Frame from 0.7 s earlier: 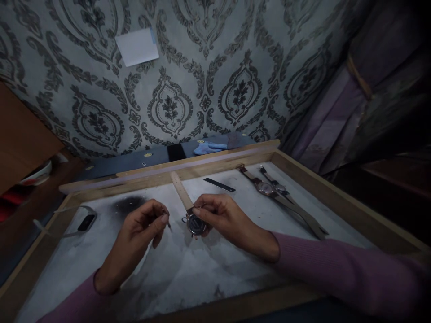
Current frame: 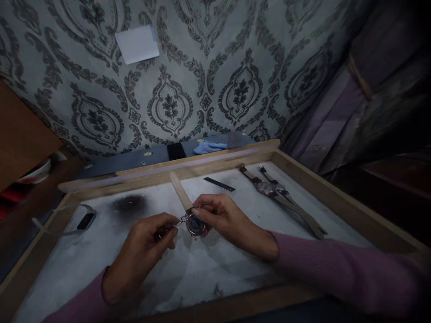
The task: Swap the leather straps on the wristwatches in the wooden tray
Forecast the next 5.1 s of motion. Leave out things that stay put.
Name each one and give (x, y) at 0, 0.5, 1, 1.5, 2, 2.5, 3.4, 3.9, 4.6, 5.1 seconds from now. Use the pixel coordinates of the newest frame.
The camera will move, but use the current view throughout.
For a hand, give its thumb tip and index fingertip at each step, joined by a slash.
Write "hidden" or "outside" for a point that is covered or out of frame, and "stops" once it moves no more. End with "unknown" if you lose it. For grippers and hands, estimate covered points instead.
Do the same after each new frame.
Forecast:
leather strap with tan underside: (181, 190) (182, 189) (181, 190) (180, 191) (179, 195) (179, 198) (181, 197) (177, 199) (181, 193) (177, 195)
left hand: (178, 230)/(182, 230) (178, 230)/(179, 238) (178, 229)/(178, 239) (179, 230)/(178, 241) (179, 233)/(177, 246) (179, 234)/(176, 251) (180, 231)/(187, 221) (183, 232)/(192, 224) (177, 225)/(180, 230) (188, 223)/(184, 229)
right hand: (187, 211)/(191, 219) (187, 209)/(192, 217) (187, 210)/(192, 217) (187, 211)/(192, 219) (187, 216)/(191, 222) (185, 220)/(192, 227) (187, 219)/(192, 226) (184, 223)/(191, 226) (185, 216)/(190, 220) (183, 222)/(191, 227)

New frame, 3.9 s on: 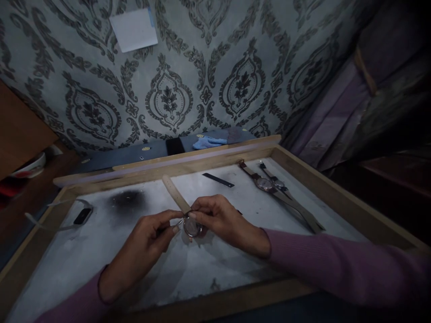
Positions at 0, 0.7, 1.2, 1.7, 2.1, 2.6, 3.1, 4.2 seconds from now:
round metal watch case: (193, 226) (192, 223) (190, 227) (190, 229) (188, 231) (188, 234) (182, 232) (184, 230)
leather strap with tan underside: (175, 194) (180, 188) (175, 190) (173, 192) (171, 196) (169, 198) (167, 197) (162, 197)
thin metal spring bar tool: (170, 227) (166, 220) (169, 219) (166, 218) (164, 220) stops
left hand: (181, 227)/(190, 220) (175, 220)/(178, 225) (186, 219)/(182, 225) (189, 220)/(186, 226) (192, 227)/(185, 227) (190, 221)/(191, 208) (186, 222)/(188, 210) (186, 218)/(189, 209)
right hand: (182, 218)/(189, 222) (183, 212)/(189, 216) (181, 218)/(189, 222) (179, 218)/(187, 225) (178, 220)/(185, 227) (175, 226)/(185, 230) (177, 231)/(181, 225) (177, 223)/(181, 223)

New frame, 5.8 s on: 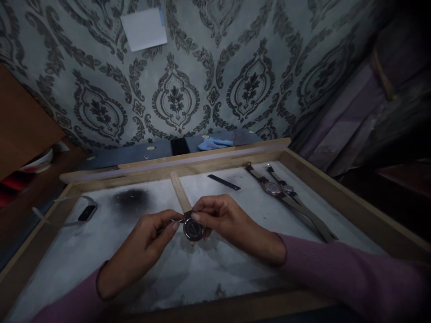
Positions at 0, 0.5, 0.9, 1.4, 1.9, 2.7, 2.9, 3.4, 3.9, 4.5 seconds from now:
left hand: (183, 223)/(191, 226) (183, 222)/(180, 237) (184, 223)/(188, 232) (182, 224)/(183, 235) (181, 225)/(190, 226) (182, 225)/(183, 235) stops

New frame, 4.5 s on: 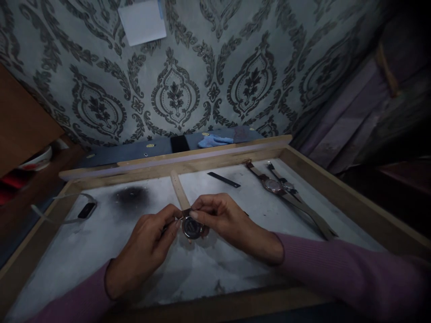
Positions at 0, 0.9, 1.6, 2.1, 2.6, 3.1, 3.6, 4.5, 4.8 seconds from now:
thin metal spring bar tool: (169, 225) (169, 225) (170, 226) (169, 226) (170, 226) (171, 224) (170, 224) (163, 215) hidden
left hand: (182, 222)/(183, 231) (184, 221)/(185, 230) (184, 220)/(183, 231) (184, 222)/(183, 233) (185, 221)/(181, 234) (184, 220)/(185, 228) (185, 220)/(184, 232) (171, 215)/(177, 219) (168, 215)/(171, 220)

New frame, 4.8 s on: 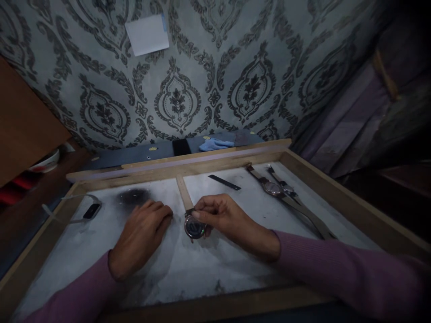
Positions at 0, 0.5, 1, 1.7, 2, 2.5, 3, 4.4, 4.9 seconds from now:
round metal watch case: (195, 228) (191, 237) (192, 235) (192, 236) (194, 232) (193, 231) (191, 232) (208, 231) (208, 231)
leather strap with tan underside: (185, 193) (175, 199) (175, 198) (176, 201) (181, 197) (180, 197) (180, 201) (181, 218) (178, 217)
left hand: (170, 216)/(173, 221) (188, 217)/(187, 224) (189, 218)/(189, 223) (190, 230)/(184, 230) (191, 230)/(183, 226) (190, 229)/(184, 227) (188, 226)/(181, 227) (180, 216)/(183, 219) (178, 218)/(179, 220)
right hand: (187, 215)/(191, 219) (180, 228)/(188, 230) (180, 228)/(189, 230) (184, 228)/(190, 230) (183, 224)/(191, 226) (182, 225)/(191, 227) (182, 227)/(189, 227) (202, 229)/(202, 223) (199, 225)/(198, 222)

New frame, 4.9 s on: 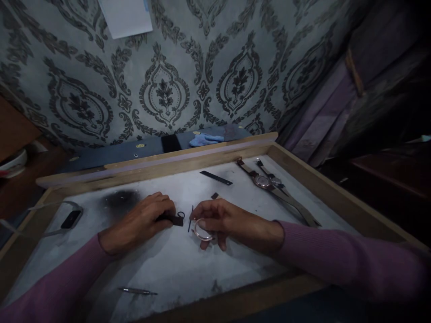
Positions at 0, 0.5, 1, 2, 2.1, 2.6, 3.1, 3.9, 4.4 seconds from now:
round metal watch case: (203, 231) (202, 231) (206, 227) hidden hidden (197, 214) (200, 212) (196, 217) (197, 220)
left hand: (171, 219)/(172, 222) (172, 217)/(174, 224) (171, 217)/(173, 223) (171, 219)/(174, 224) (171, 219)/(174, 223) (178, 213)/(176, 229) (181, 218)/(180, 228) stops
right hand: (194, 226)/(192, 222) (191, 228)/(189, 221) (192, 216)/(193, 222) (191, 218)/(183, 221) (190, 216)/(183, 219) (189, 215)/(184, 221) (189, 217)/(183, 222) (189, 220)/(175, 217) (191, 223)/(186, 210)

